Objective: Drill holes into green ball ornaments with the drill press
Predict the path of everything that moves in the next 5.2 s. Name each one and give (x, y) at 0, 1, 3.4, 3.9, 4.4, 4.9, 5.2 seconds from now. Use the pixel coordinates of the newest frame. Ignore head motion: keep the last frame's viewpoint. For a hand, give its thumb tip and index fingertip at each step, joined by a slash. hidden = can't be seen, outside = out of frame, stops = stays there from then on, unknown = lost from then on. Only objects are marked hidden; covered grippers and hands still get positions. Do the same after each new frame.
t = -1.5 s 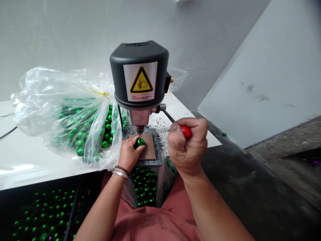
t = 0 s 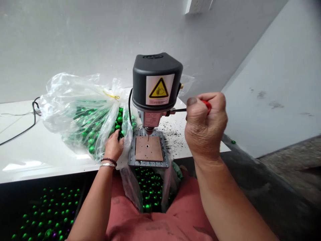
drill press feed lever with red knob: (205, 106) (204, 112) (198, 73) (204, 81) (198, 131) (194, 137) (189, 144)
right hand: (191, 99)/(192, 105) (193, 104)/(193, 108) (191, 62)/(191, 79) (189, 71)/(197, 86) (187, 125)/(189, 128) (183, 131)/(185, 129) (180, 139)/(182, 137)

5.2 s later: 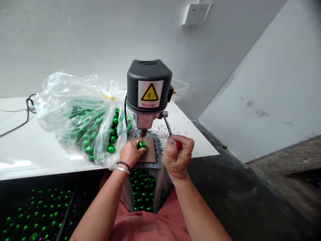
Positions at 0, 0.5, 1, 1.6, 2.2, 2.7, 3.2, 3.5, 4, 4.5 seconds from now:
drill press feed lever with red knob: (178, 145) (192, 94) (192, 96) (186, 79) (187, 79) (185, 132) (182, 137) (181, 139) (190, 90) (191, 92)
green ball ornament: (142, 146) (141, 160) hidden hidden hidden hidden hidden hidden hidden hidden
green ball ornament: hidden hidden (131, 152) (135, 144) (142, 144) (142, 144) (142, 145) (142, 145) (139, 149) hidden
left hand: (144, 148)/(142, 143) (144, 165)/(142, 161) (127, 141)/(131, 147) (140, 146)/(138, 142) (146, 148)/(144, 140) (146, 148)/(145, 142) (146, 148)/(144, 142) (145, 148)/(143, 141) (143, 152)/(141, 148) (113, 141)/(114, 135)
right hand: (170, 140)/(172, 138) (183, 85)/(183, 96) (182, 88)/(182, 99) (177, 69)/(183, 86) (173, 71)/(182, 85) (177, 125)/(179, 129) (173, 133)/(174, 131) (171, 136)/(173, 135) (179, 83)/(181, 95) (182, 81)/(181, 94)

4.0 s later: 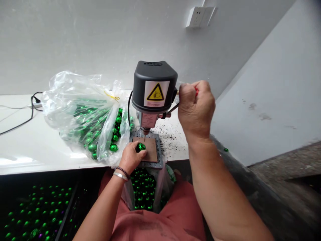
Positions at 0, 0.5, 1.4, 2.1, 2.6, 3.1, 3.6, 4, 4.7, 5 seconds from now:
drill press feed lever with red knob: (196, 91) (197, 94) (198, 100) (200, 102) (193, 81) (194, 82) (194, 82) (194, 81) (195, 117) (189, 133)
green ball ornament: hidden hidden (119, 137) (140, 144) (142, 143) (141, 142) (143, 141) (143, 142) (145, 144) (144, 145)
left hand: (145, 152)/(144, 147) (116, 140)/(117, 134) (119, 138)/(118, 132) (143, 146)/(141, 142) (145, 145)/(142, 139) (145, 145)/(142, 140) (146, 145)/(144, 141) (146, 146)/(143, 141) stops
right hand: (185, 84)/(186, 96) (188, 82)/(186, 95) (190, 89)/(187, 100) (194, 89)/(192, 101) (183, 69)/(189, 85) (188, 71)/(190, 85) (187, 70)/(190, 86) (185, 70)/(190, 86) (186, 111)/(191, 116) (182, 126)/(183, 129)

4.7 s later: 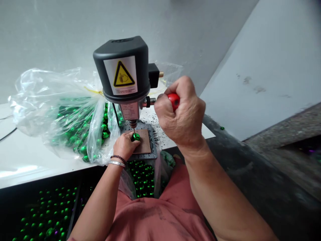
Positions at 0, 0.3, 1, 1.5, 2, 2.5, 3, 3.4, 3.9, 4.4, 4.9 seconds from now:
drill press feed lever with red knob: (173, 101) (170, 120) (164, 134) (173, 86) (173, 90) (174, 93) (168, 58) (169, 58) (170, 58) (170, 58) (174, 94)
green ball ornament: (136, 137) (136, 138) (136, 139) (136, 151) hidden hidden hidden hidden hidden hidden hidden
green ball ornament: hidden hidden hidden hidden (126, 149) (129, 142) (130, 139) (134, 138) stops
left hand: (138, 141)/(135, 137) (138, 141)/(135, 135) (139, 142)/(135, 135) (139, 155)/(135, 150) (122, 140)/(127, 142) (133, 143)/(128, 138) (132, 140)/(130, 136) (136, 140)/(133, 135) (137, 139)/(136, 137) stops
right hand: (163, 95)/(169, 101) (162, 114)/(163, 117) (158, 129)/(159, 127) (162, 78)/(163, 88) (162, 83)/(163, 93) (162, 86)/(165, 94) (154, 50)/(165, 63) (155, 46)/(165, 62) (158, 46)/(166, 62) (156, 48)/(166, 64) (163, 88)/(169, 95)

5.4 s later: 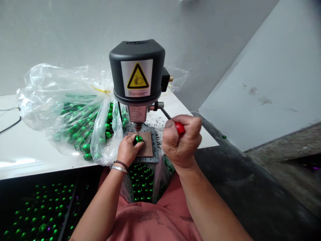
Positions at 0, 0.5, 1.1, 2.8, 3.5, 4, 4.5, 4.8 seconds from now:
drill press feed lever with red knob: (179, 129) (178, 133) (188, 83) (186, 100) (187, 104) stops
green ball ornament: (138, 140) (139, 140) (137, 157) hidden hidden hidden hidden hidden
green ball ornament: hidden hidden hidden (94, 127) (129, 143) (133, 141) stops
left hand: (142, 142)/(139, 138) (142, 142)/(139, 138) (140, 161)/(140, 159) (99, 125)/(101, 123) (127, 142)/(128, 138) (134, 143)/(133, 138) (136, 145)/(136, 137) (134, 140)/(136, 139)
right hand: (168, 124)/(171, 124) (166, 132)/(168, 129) (177, 73)/(177, 86) (173, 93)/(175, 97) (176, 97)/(177, 101) (176, 98)/(176, 101) stops

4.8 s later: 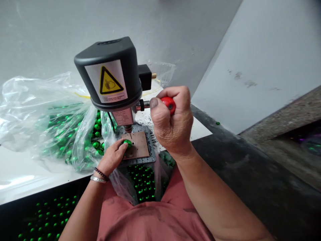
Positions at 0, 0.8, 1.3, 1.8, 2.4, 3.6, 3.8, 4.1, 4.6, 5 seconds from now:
drill press feed lever with red knob: (168, 105) (168, 100) (166, 83) (164, 124) (165, 132) (166, 86) (167, 87) (166, 72) (161, 59) (161, 60)
green ball ornament: hidden hidden hidden hidden hidden (121, 160) (120, 157) (123, 152) (124, 145) (129, 143)
left hand: (128, 143)/(130, 142) (135, 143)/(132, 139) (135, 143)/(132, 143) (136, 144)/(132, 144) (136, 144)/(132, 144) (123, 156)/(123, 153) (126, 157)/(124, 147) (120, 147)/(122, 145) (127, 146)/(125, 143) (132, 145)/(130, 141)
right hand: (154, 100)/(157, 102) (154, 93)/(157, 98) (151, 80)/(159, 88) (155, 121)/(158, 124) (155, 129)/(155, 128) (152, 79)/(157, 90) (153, 79)/(157, 91) (151, 62)/(158, 79) (146, 51)/(157, 68) (147, 50)/(158, 66)

